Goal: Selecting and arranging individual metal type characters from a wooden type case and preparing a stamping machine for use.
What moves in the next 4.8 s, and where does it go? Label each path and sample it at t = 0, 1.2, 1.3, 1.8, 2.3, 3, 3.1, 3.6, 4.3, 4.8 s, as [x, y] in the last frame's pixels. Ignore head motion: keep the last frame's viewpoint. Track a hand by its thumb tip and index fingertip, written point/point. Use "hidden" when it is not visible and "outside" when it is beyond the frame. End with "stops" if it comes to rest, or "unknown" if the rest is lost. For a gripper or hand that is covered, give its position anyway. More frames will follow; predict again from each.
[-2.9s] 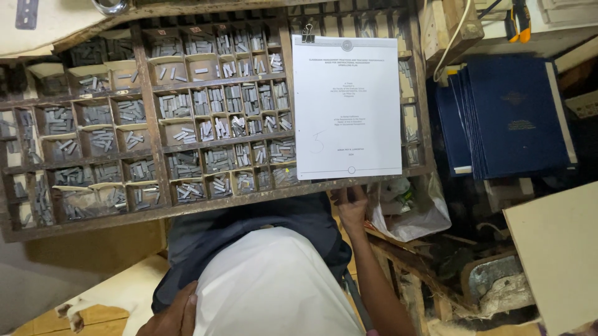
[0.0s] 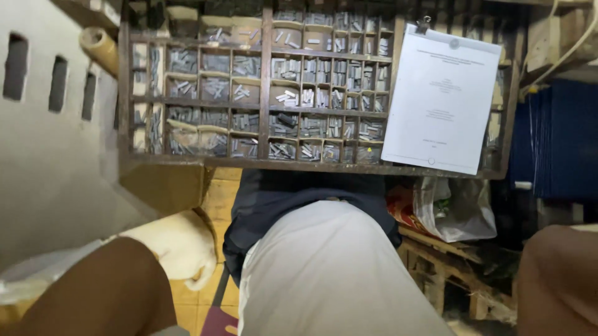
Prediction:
small stack of metal type: hidden hidden hidden hidden hidden [367, 112] [366, 114] [353, 131] [287, 124] [272, 139]
right hand: [559, 216]/[546, 204] [490, 109]/[460, 89] [359, 104]/[346, 90] [178, 129]/[184, 130] [157, 118]/[160, 119] [372, 120]/[374, 108] [373, 124]/[376, 112] [350, 146]/[352, 137] [346, 145]/[343, 141] [347, 143]/[341, 139]

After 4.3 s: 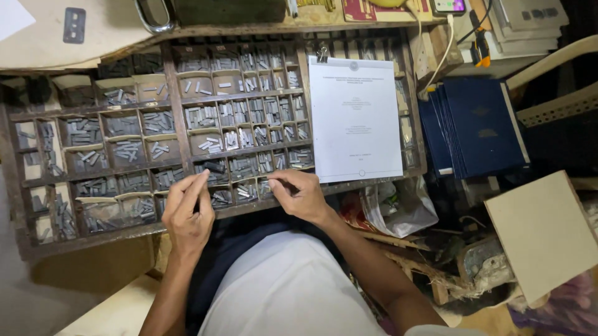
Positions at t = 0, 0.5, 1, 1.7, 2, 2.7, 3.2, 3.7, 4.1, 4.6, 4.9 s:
small stack of metal type: [206, 175] [193, 194] [178, 216] [114, 223] [123, 197] [125, 209] hidden hidden hidden hidden hidden
metal type piece: hidden hidden [144, 157] [127, 146] [154, 174] [160, 187] hidden hidden hidden hidden hidden
left hand: [203, 182]/[209, 173] [193, 197]/[194, 190] [182, 223]/[177, 210] [119, 222]/[113, 214] [128, 202]/[118, 194] [129, 209]/[124, 204] [137, 221]/[123, 209] [94, 198]/[86, 185] [86, 197]/[77, 186] [86, 195]/[81, 185] [90, 193]/[82, 186]
right hand: [270, 180]/[266, 178] [273, 177]/[267, 174] [151, 159]/[151, 157] [130, 148]/[127, 148] [162, 170]/[149, 166] [168, 190]/[162, 184] [172, 196]/[172, 200] [45, 101]/[54, 87] [38, 102]/[45, 92] [48, 100]/[54, 97] [53, 105]/[43, 104]

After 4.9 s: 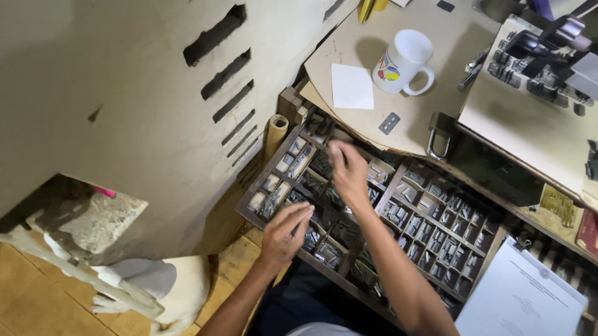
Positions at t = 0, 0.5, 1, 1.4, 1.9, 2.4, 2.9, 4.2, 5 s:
small stack of metal type: hidden [356, 233] hidden hidden hidden hidden [316, 280] [296, 275] [340, 275]
metal type piece: [330, 147] [377, 221] hidden hidden hidden hidden hidden hidden hidden
metal type piece: hidden hidden hidden hidden hidden hidden hidden [302, 229] [346, 266]
left hand: [310, 213]/[314, 208] [356, 237]/[359, 232] [365, 275]/[376, 271] [349, 246]/[354, 245] [353, 243]/[355, 242] [354, 262]/[357, 260] [318, 284]/[321, 272] [300, 276]/[296, 263] [337, 280]/[342, 271]
right hand: [334, 149]/[329, 144] [386, 224]/[380, 217] [371, 265]/[362, 264] [413, 292]/[410, 283] [412, 295]/[409, 289] [411, 295]/[409, 287] [302, 226]/[300, 221] [307, 227]/[303, 218] [353, 269]/[351, 263]

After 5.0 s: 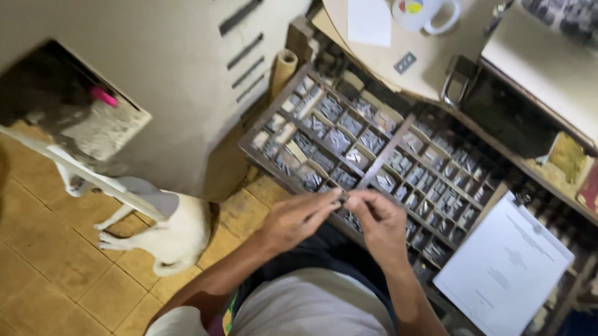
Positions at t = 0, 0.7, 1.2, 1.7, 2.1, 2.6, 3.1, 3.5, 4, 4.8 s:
small stack of metal type: [337, 199] [300, 178] [380, 200] [415, 219] [433, 227] [424, 229] [413, 218] [517, 126] [554, 96] [525, 62]
left hand: [334, 205]/[340, 194] [299, 181]/[305, 176] [376, 203]/[383, 200] [420, 222]/[431, 213] [430, 230]/[441, 216] [422, 230]/[440, 218] [390, 221]/[414, 210] [388, 201]/[402, 168] [366, 194]/[378, 174] [486, 76]/[476, 47]
right hand: [350, 200]/[348, 195] [314, 123]/[315, 122] [391, 201]/[387, 194] [411, 219]/[404, 216] [433, 231]/[423, 225] [427, 234]/[421, 234] [407, 226]/[405, 222] [510, 137]/[512, 142] [547, 86]/[557, 91] outside

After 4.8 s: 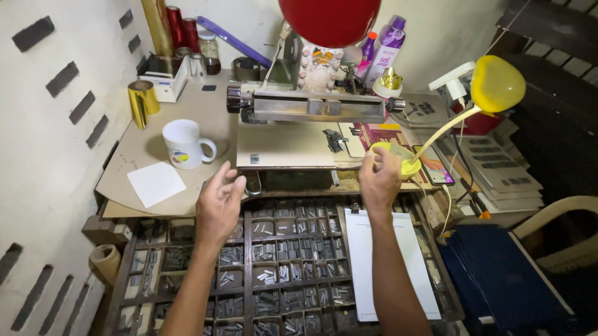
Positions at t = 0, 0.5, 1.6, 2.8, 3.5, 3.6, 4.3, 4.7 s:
left hand: [241, 182]/[226, 167] [249, 172]/[237, 158] [248, 165]/[237, 151] [255, 173]/[251, 160] [248, 167]/[247, 154] [247, 168]/[246, 153] [242, 164]/[240, 148] [245, 167]/[239, 149]
right hand: [367, 155]/[370, 150] [347, 145]/[346, 139] [327, 133]/[333, 137] [286, 151]/[284, 152] [319, 132]/[335, 132] [317, 125]/[330, 124] [319, 129]/[326, 130] [328, 135]/[328, 138]

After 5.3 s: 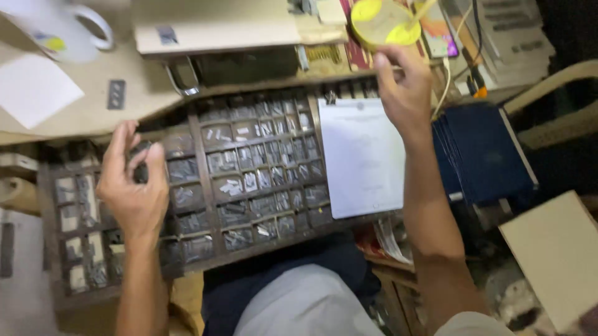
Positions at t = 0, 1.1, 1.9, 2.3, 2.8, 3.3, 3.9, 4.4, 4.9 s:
metal type piece: hidden hidden hidden hidden [305, 208] [304, 216] [200, 247] [197, 260] [203, 257]
left hand: [153, 146]/[123, 123] [157, 247]/[155, 232] [159, 247]/[160, 235] [155, 247]/[153, 235] [203, 240]/[202, 228] [254, 255]/[256, 247] [200, 260]/[203, 249] [196, 265]/[197, 255] [202, 264]/[203, 254]
right hand: [377, 58]/[370, 52] [396, 168]/[394, 165] [309, 171]/[311, 171] [305, 170]/[308, 173] [311, 197]/[307, 191] [310, 214]/[305, 207] [236, 243]/[228, 234] [235, 242]/[238, 235] [242, 235]/[248, 238]

